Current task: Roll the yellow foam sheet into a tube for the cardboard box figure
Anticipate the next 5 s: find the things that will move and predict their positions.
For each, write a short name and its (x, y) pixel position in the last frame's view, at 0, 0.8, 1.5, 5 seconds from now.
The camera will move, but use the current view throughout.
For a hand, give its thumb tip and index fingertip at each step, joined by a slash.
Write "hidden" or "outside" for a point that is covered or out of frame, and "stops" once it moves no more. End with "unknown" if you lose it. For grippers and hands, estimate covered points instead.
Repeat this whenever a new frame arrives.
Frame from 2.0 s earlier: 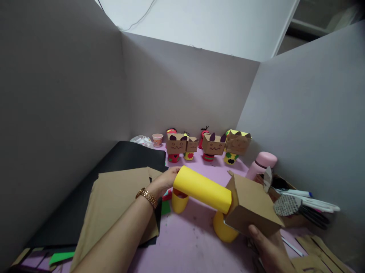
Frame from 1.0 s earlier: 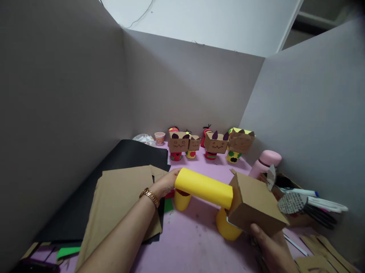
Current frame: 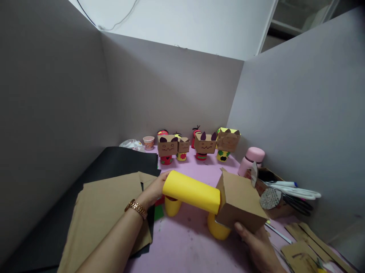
yellow foam sheet: (192, 192) (192, 192) (192, 193) outside
left hand: (183, 178)/(184, 177) (183, 179)/(185, 179) (182, 178)/(184, 179) outside
right hand: (235, 221)/(236, 200) (235, 220)/(236, 200) (233, 222)/(236, 202) outside

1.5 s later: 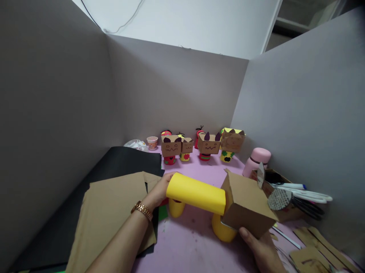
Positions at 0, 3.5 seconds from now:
yellow foam sheet: (196, 193) outside
left hand: (186, 178)/(188, 180) outside
right hand: (238, 224)/(241, 204) outside

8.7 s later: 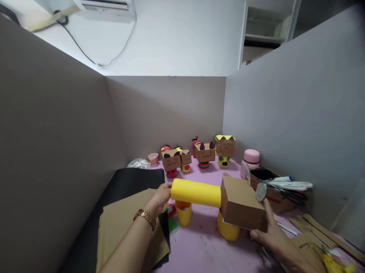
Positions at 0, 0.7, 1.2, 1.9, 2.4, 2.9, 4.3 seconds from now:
yellow foam sheet: (196, 193) (200, 197) (200, 197) (201, 198) (201, 199) (201, 199) (200, 196)
left hand: (183, 183)/(185, 183) (188, 187)/(190, 187) (188, 187)/(191, 188) (188, 186)/(190, 188) (188, 189)/(190, 189) stops
right hand: (254, 226)/(259, 191) (244, 222)/(238, 200) (240, 220)/(238, 196) (239, 219)/(241, 193) (240, 219)/(239, 197) (240, 221)/(237, 199) (250, 224)/(258, 191)

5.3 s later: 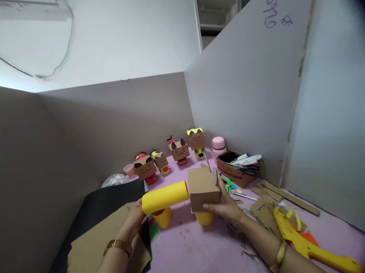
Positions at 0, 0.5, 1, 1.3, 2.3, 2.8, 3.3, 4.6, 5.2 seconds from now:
left hand: (160, 201)/(159, 198) (158, 195)/(161, 196) (158, 195)/(161, 197) (160, 196)/(162, 197) (160, 196)/(161, 194) (160, 196)/(162, 193) (159, 198)/(161, 195) (153, 196)/(156, 193) (158, 196)/(161, 193)
right hand: (204, 207)/(216, 169) (206, 211)/(208, 173) (205, 209)/(208, 174) (217, 203)/(213, 171) unknown

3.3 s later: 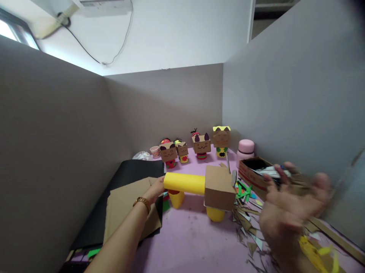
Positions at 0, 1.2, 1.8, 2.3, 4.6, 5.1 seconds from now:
yellow foam sheet: (185, 184) (180, 177) (187, 184) hidden (166, 225) outside
right hand: (258, 199)/(270, 178) (222, 198)/(240, 175) (219, 201)/(237, 175) unknown

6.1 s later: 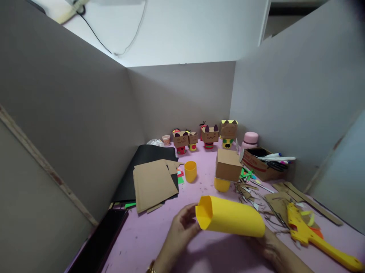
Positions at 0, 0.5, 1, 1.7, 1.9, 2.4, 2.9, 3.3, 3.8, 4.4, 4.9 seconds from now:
yellow foam sheet: (230, 217) (225, 215) (214, 216) (217, 232) (217, 229) (216, 227) (204, 254) outside outside outside outside
left hand: (202, 225)/(199, 207) (202, 225)/(188, 189) (188, 203)/(187, 199) (200, 213)/(198, 206) (185, 205)/(192, 210) (190, 212)/(194, 208) (195, 208)/(193, 215) (226, 234)/(215, 245) (179, 213)/(175, 226) (233, 269)/(230, 239) (219, 263)/(213, 232)
right hand: (240, 217)/(239, 218) (232, 214)/(227, 216) (234, 214)/(227, 213) (244, 231)/(232, 224) (242, 229)/(234, 219) (233, 209)/(230, 208) (238, 200)/(229, 211) (228, 229)/(239, 246) unknown

